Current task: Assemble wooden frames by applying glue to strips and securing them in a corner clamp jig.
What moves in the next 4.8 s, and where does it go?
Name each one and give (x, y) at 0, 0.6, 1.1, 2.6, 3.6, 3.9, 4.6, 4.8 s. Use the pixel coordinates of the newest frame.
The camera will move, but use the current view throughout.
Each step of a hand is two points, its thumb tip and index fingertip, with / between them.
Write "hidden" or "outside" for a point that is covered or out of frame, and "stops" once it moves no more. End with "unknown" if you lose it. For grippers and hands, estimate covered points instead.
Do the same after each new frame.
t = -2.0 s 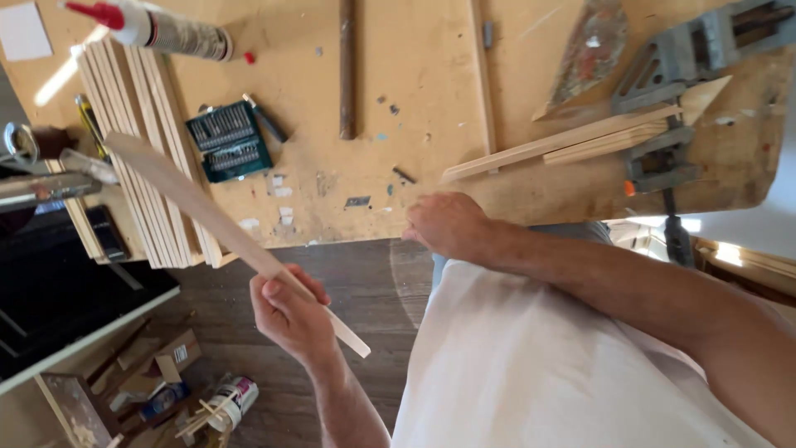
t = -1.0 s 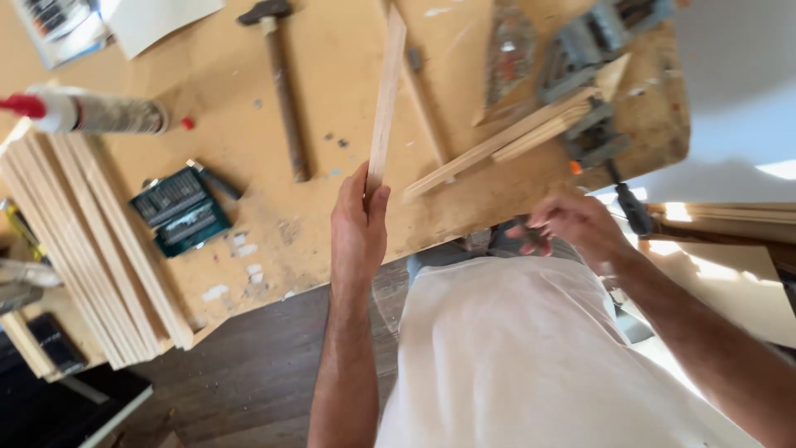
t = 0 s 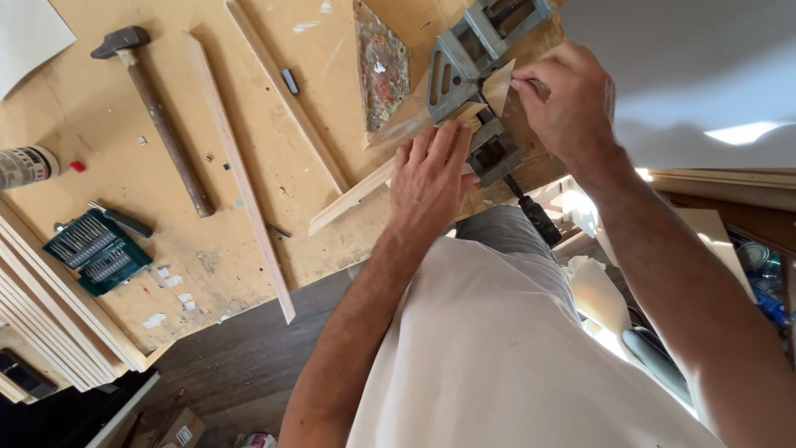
small metal razor blade: (508, 152) (531, 90) (522, 146) hidden hidden hidden hidden hidden
left hand: (476, 182)/(466, 128) (441, 180)/(433, 141) (433, 158)/(440, 140) (453, 137)/(455, 114) (461, 142)/(459, 112) stops
right hand: (515, 82)/(517, 76) (536, 96)/(539, 92) (528, 152)/(531, 146) (510, 75)/(496, 83) (508, 96)/(506, 97) (508, 89)/(511, 85) (501, 90)/(502, 86) (505, 93)/(506, 90)

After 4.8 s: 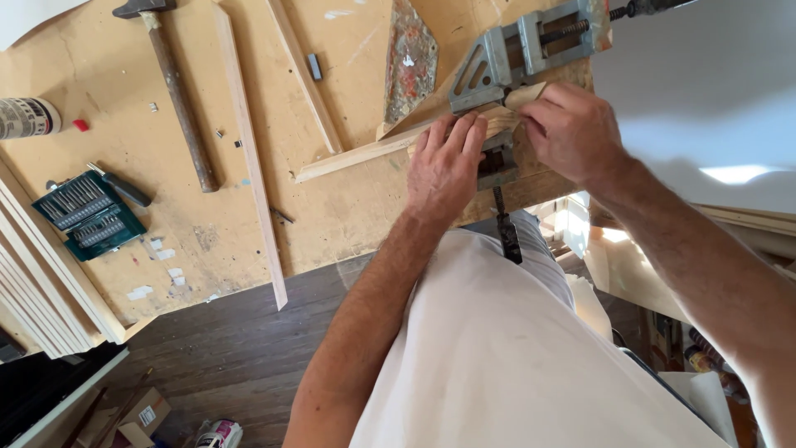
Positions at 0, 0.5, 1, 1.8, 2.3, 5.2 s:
long mitered wooden strip: (249, 156) (249, 156) (243, 143) (95, 115) (520, 21) (510, 64)
small metal razor blade: hidden (528, 131) (411, 222) (409, 208) (407, 200) (407, 200)
left hand: (480, 150)/(479, 120) (484, 161)/(481, 120) (285, 226)/(262, 223) (224, 211)/(190, 236) (394, 81)/(376, 54) (508, 88)/(463, 15)
right hand: (523, 107)/(524, 104) (541, 135)/(537, 126) (414, 222)/(411, 216) (349, 263)/(365, 242) (509, 74)/(508, 56) (510, 115)/(520, 103)

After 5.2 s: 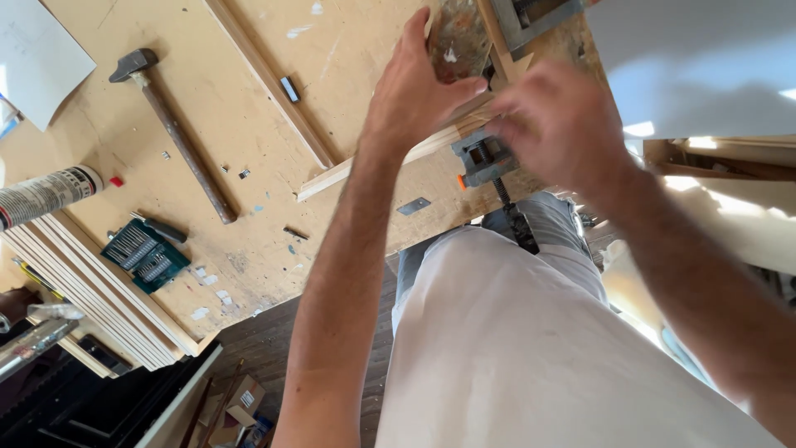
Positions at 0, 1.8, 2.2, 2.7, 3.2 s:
left hand: (483, 85)/(423, 12) (434, 124)/(397, 97) (486, 70)/(425, 18) (487, 85)/(448, 32) (482, 88)/(427, 33)
right hand: (488, 117)/(495, 103) outside/(570, 28) (493, 246)/(527, 220) (520, 229)/(517, 223) (512, 224)/(504, 241)

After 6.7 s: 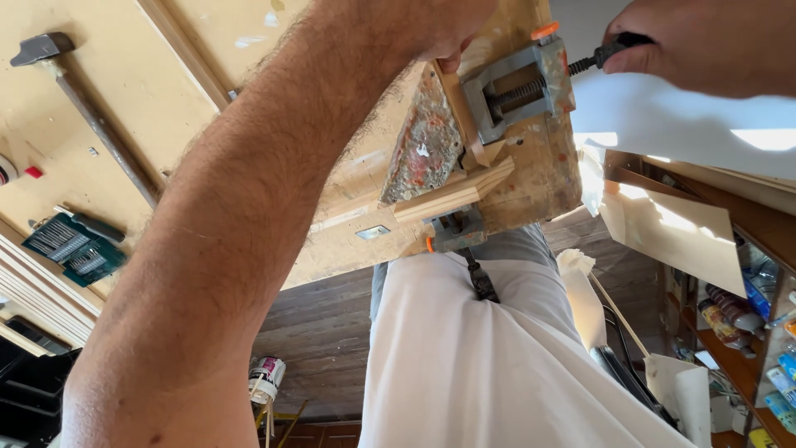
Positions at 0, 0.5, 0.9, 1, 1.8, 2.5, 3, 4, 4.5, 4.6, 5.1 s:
long mitered wooden strip: hidden (465, 123) (467, 111) (468, 107) (476, 76) stops
mitered wooden strip: (367, 208) (367, 208) (367, 208) (367, 208) (368, 194) (390, 193) (397, 191) (404, 179) (394, 180) (392, 181) (401, 187)
grey vise clamp with black handle: (458, 233) (458, 233) (458, 233) (458, 233) (466, 212) (488, 204) (478, 209) (478, 209) (462, 201) (459, 199) (486, 213)
grey vise clamp with black handle: (525, 90) (528, 83) (531, 76) stops

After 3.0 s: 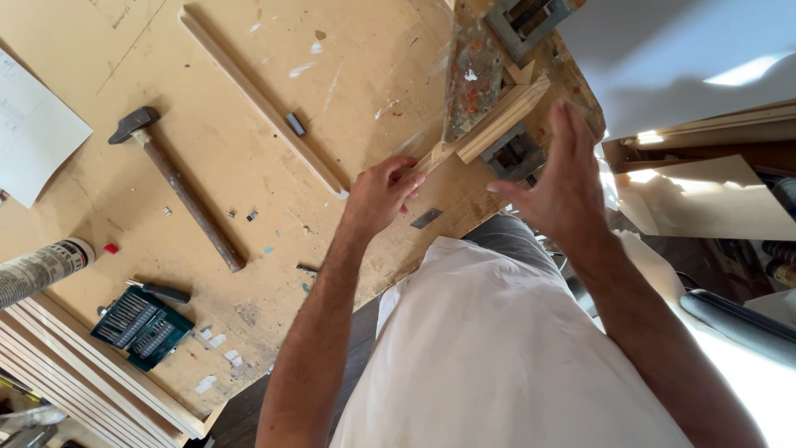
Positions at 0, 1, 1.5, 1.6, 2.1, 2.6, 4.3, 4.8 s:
long mitered wooden strip: (488, 35) (488, 35) (488, 35) (488, 35) (488, 35) (488, 35) outside outside
mitered wooden strip: (442, 152) (438, 153) (429, 160) (428, 160) (438, 161) (437, 160) hidden (428, 169)
grey vise clamp with black handle: (515, 158) (515, 158) (494, 174) (491, 172) (522, 157) stops
left hand: (422, 180)/(416, 165) (418, 176)/(415, 167) (414, 178)/(411, 171) (413, 176)/(410, 169) (419, 176)/(420, 172) (419, 175)/(422, 171) (509, 83)/outside (546, 46)/outside
right hand: (488, 185)/(555, 109) (528, 169)/(549, 141) (517, 205)/(531, 219) (515, 213)/(530, 229) (526, 104)/(558, 117) (544, 111)/(532, 87) unknown

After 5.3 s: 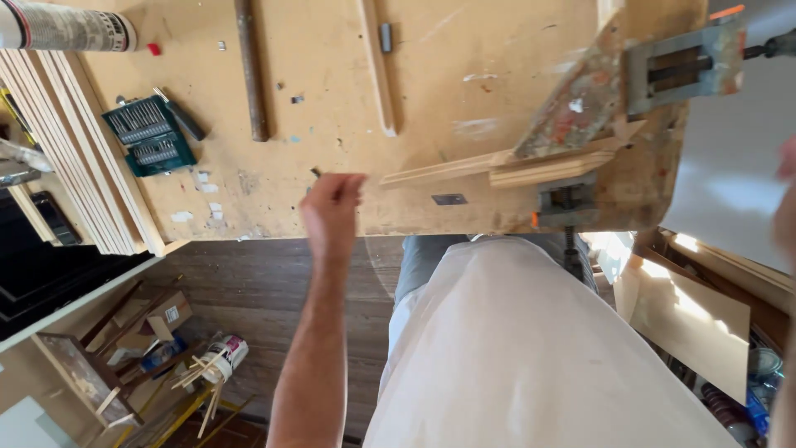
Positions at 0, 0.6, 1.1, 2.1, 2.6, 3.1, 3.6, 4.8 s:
wooden-handled hammer: (249, 56) (249, 56) (256, 33) (555, 292) (649, 289) (705, 267) (732, 276) (670, 210)
small metal V-nail: (297, 100) hidden hidden (470, 294) (594, 290) (598, 214) (602, 148) hidden
left hand: (362, 177)/(365, 179) (282, 114)/(285, 104) (284, 127)/(283, 122) (463, 303)/(461, 308) (594, 306)/(594, 310) (592, 179)/(597, 187) (589, 149)/(596, 168) (594, 147)/(590, 163)
right hand: (779, 162)/(754, 176) (431, 263)/(456, 286) (329, 250)/(357, 264) (512, 304)/(509, 284) (595, 295)/(584, 286) (661, 263)/(646, 254) (692, 271)/(696, 277) (650, 215)/(670, 179)

